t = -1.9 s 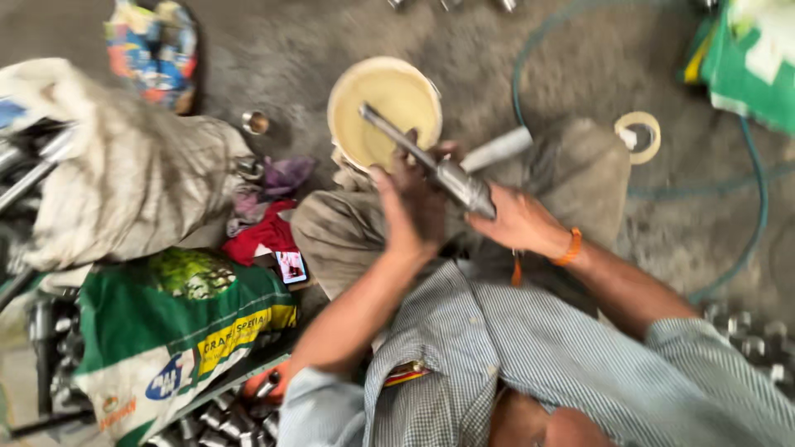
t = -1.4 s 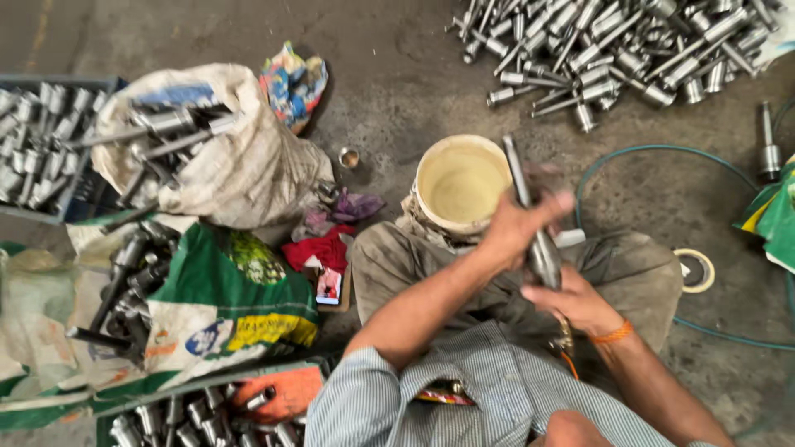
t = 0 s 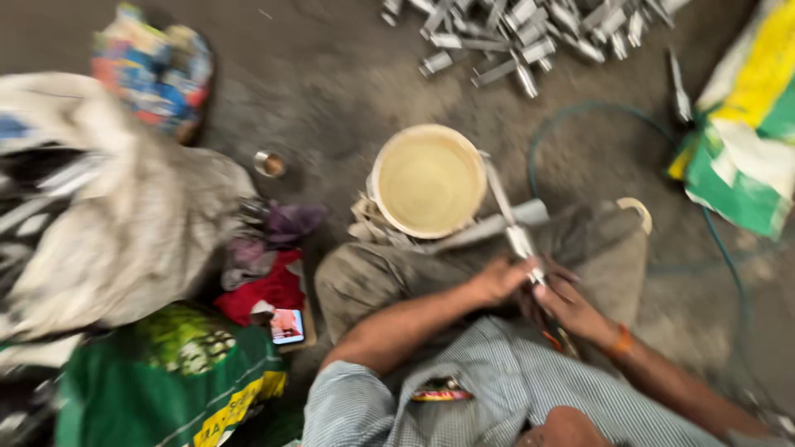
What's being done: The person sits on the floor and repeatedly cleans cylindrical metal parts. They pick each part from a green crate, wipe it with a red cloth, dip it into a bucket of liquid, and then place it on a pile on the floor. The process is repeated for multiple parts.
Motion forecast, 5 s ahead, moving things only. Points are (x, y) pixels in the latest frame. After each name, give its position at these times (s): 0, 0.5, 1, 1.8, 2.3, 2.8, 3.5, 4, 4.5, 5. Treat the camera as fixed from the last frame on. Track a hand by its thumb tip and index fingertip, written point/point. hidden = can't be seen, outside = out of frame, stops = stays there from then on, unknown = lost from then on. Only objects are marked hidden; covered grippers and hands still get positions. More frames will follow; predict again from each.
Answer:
steel cylindrical part with long stem: (509, 220) (478, 208) (468, 211) (465, 218) (458, 234) (454, 238) (479, 232) stops
steel air-hose adapter with orange valve: (537, 276) (515, 264) (507, 257) (509, 262) (502, 294) (497, 296) (531, 278) (527, 278) stops
small white chalk piece: hidden hidden hidden hidden (659, 222) (664, 207) (671, 185) (622, 180) stops
left hand: (534, 261)/(545, 273) (509, 231)/(528, 240) (495, 226)/(519, 241) (486, 242)/(515, 240) (502, 277)/(492, 256) (487, 277)/(485, 269) (514, 263)/(524, 261) (512, 262)/(521, 264) (511, 264)/(519, 262) (508, 261)/(517, 256)
right hand: (541, 291)/(537, 290) (528, 301)/(526, 261) (520, 308)/(510, 263) (534, 319)/(526, 269) unknown

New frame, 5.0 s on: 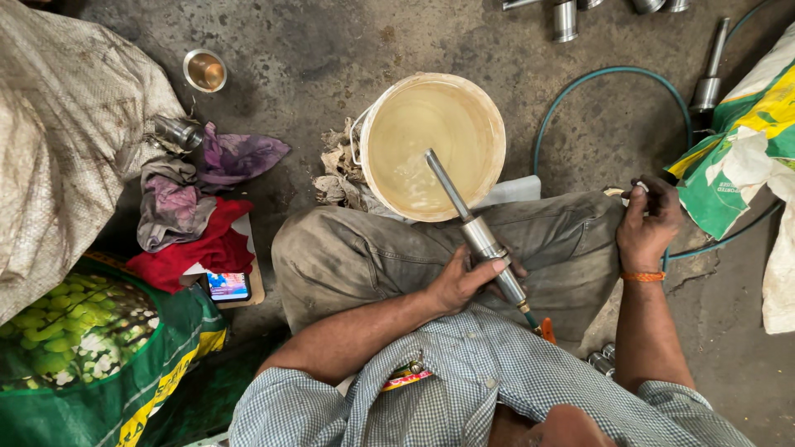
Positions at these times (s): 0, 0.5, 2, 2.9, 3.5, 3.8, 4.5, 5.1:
steel cylindrical part with long stem: (467, 217) (467, 213) (464, 199) stops
steel air-hose adapter with orange valve: (509, 283) (508, 276) (490, 260) stops
small white chalk piece: (641, 186) (624, 187) (471, 160) (458, 163) (456, 157) (457, 157) (461, 156) (459, 147)
left hand: (500, 263)/(508, 252) (507, 259)/(498, 251) (502, 247)/(490, 235) (501, 245)/(489, 233) (499, 245)/(491, 232) (498, 243)/(486, 233) (493, 248)/(486, 236) (492, 249)/(488, 235)
right hand: (638, 186)/(643, 181) (621, 190)/(632, 178) (475, 172)/(476, 159) (461, 182)/(469, 175) (463, 177)/(463, 166) (466, 185)/(465, 170) (471, 172)/(474, 163) (474, 164)/(477, 158)

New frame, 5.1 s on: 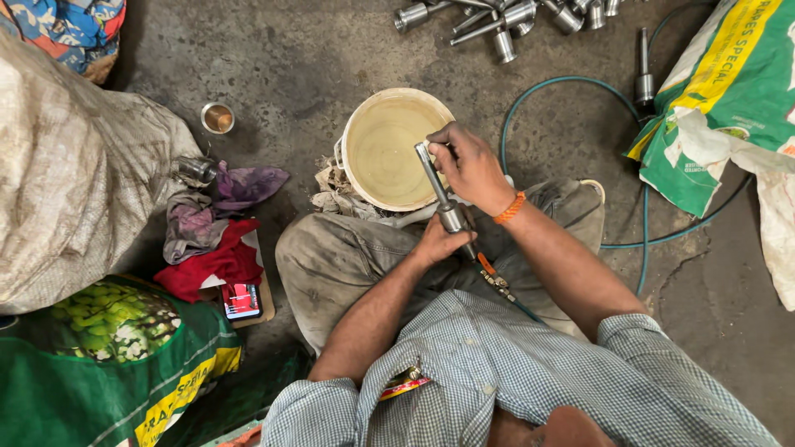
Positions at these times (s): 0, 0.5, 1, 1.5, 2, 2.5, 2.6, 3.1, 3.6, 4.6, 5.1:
steel cylindrical part with long stem: (443, 200) (447, 210) (430, 203) (435, 190) (429, 173) (519, 236) (507, 223) (469, 158) (474, 172) (492, 213) (652, 287)
steel air-hose adapter with orange valve: (468, 247) (468, 249) (463, 253) (469, 252) (466, 235) (516, 285) (506, 268) (488, 215) (497, 230) (490, 261) (474, 261)
small white chalk piece: (426, 145) (520, 159) (613, 173) (597, 200) stops
left hand: (473, 236)/(469, 225) (474, 235)/(466, 223) (466, 240)/(461, 228) (466, 210)/(460, 208) (462, 194)/(459, 199) (534, 293)/(550, 259) (533, 269)/(534, 249) (483, 230)/(469, 204) (467, 225)/(455, 189) (511, 259)/(505, 245) (490, 281)/(487, 262)
right hand: (434, 148)/(436, 143) (437, 171)/(432, 156) (622, 169)/(627, 157) (605, 205)/(617, 195) (516, 287)/(520, 268) (531, 297)/(488, 298) (513, 285)/(478, 284) (473, 224)/(490, 191) (478, 240)/(494, 209) (522, 233)/(528, 204) (680, 295)/(688, 290)

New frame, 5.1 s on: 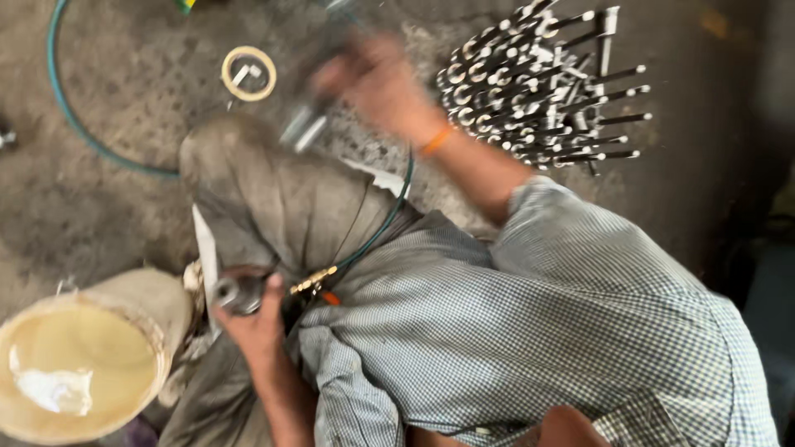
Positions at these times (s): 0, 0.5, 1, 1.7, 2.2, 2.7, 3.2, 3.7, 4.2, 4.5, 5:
steel cylindrical part with long stem: (318, 106) (613, 96) hidden hidden hidden hidden hidden hidden hidden hidden hidden
steel cylindrical part with long stem: hidden hidden hidden hidden hidden hidden outside (109, 345) (129, 339) (118, 337) (145, 342)
steel air-hose adapter with orange valve: (244, 294) (190, 309) (223, 255) (176, 209) (202, 179) (191, 208) (219, 305) (218, 285) (222, 268) (201, 276) (222, 275)
left hand: (276, 275)/(253, 272) (213, 292)/(203, 290) (251, 250)/(229, 237) outside outside outside outside/(166, 440) (134, 348)/(109, 326) (69, 420)/outside (87, 438)/(44, 369) outside/(24, 402)
right hand: (337, 76)/(334, 60) (599, 61)/(639, 56) (390, 47)/(381, 20) (191, 202)/(215, 206) (223, 189)/(240, 195) (211, 212)/(227, 219) (249, 316)/(228, 291) (241, 295)/(231, 296) (236, 294)/(203, 282) (223, 305)/(175, 294) (242, 300)/(208, 286)

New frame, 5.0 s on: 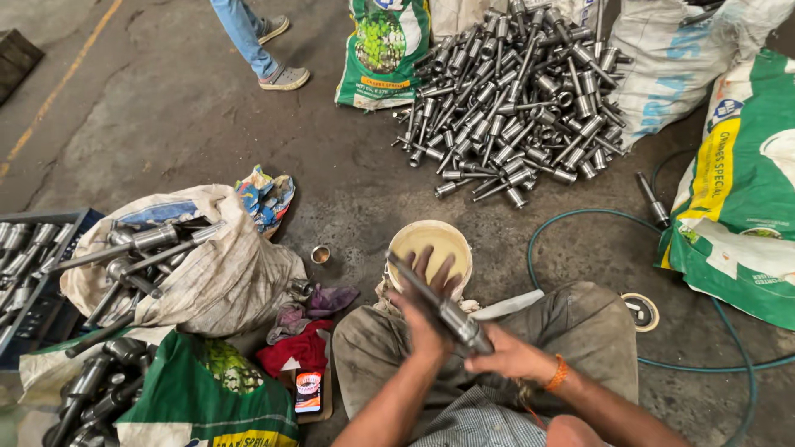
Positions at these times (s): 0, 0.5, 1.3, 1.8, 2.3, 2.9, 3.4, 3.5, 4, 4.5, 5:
steel cylindrical part with long stem: (440, 307) (524, 245) (537, 263) (477, 290) (468, 298) (466, 298) (469, 288) (468, 285) (469, 277) (457, 272) (443, 271)
steel air-hose adapter with orange valve: (482, 346) (526, 301) (566, 323) (517, 346) (505, 340) (504, 336) (513, 316) (512, 311) (517, 294) (505, 286) (485, 283)
left hand: (393, 291)/(411, 257) (522, 399)/(523, 362) (524, 312)/(540, 305) (507, 317)/(526, 332) (497, 313)/(525, 326) (491, 307)/(522, 320) (486, 299)/(519, 300) (486, 300)/(517, 299) (494, 298)/(517, 296) (487, 294)/(506, 283) (490, 297)/(517, 300)
right hand: (469, 367)/(465, 338) (507, 299)/(513, 307) (570, 320)/(563, 337) (517, 359)/(529, 327) (514, 385)/(510, 334) (515, 372)/(511, 330) (542, 335)/(528, 313) (541, 324)/(521, 305) (550, 287)/(515, 295) (530, 275)/(507, 278) (500, 273)/(487, 273)

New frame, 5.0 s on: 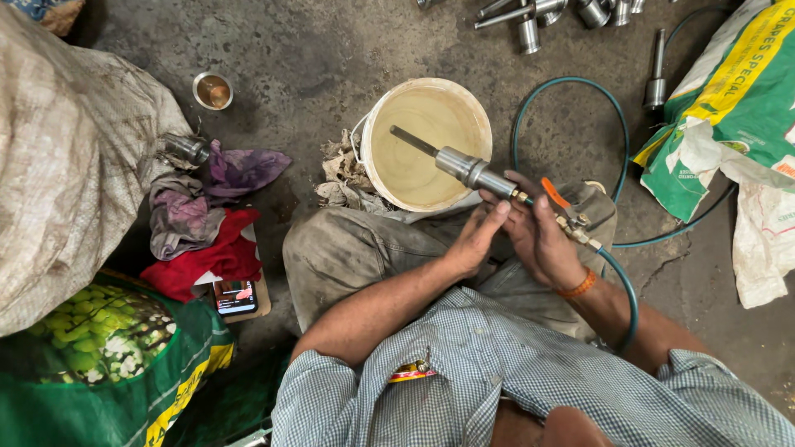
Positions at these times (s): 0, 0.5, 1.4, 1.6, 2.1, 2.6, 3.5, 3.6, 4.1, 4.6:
steel cylindrical part with long stem: (439, 154) (430, 152) (434, 163) (437, 159) (444, 168) (448, 170) (507, 225) (512, 219) (523, 204) (466, 242)
steel air-hose adapter with orange valve: (497, 185) (485, 180) (482, 224) (474, 221) (472, 236) (480, 241) (528, 282) (526, 275) (528, 261) (498, 299)
red cloth: (205, 256) (205, 256) (205, 256) (205, 256) (205, 256) (205, 256) (205, 256) (205, 256) (240, 250) (279, 291)
left hand: (500, 206)/(514, 197) (491, 200)/(507, 195) (448, 175)/(478, 193) (446, 170)/(472, 190) (444, 186)/(475, 209) (451, 191)/(480, 214) (445, 288)/(442, 246) (321, 261)/(315, 238) (242, 244)/(238, 237) (506, 301)/(500, 218)
right hand: (545, 198)/(507, 176) (529, 189)/(493, 170) (505, 283)/(519, 249) (534, 275)/(532, 259) (643, 423)/(635, 379) outside (528, 293)/(508, 286) (525, 286)/(508, 280) (521, 264)/(510, 262) (514, 329)/(485, 322)

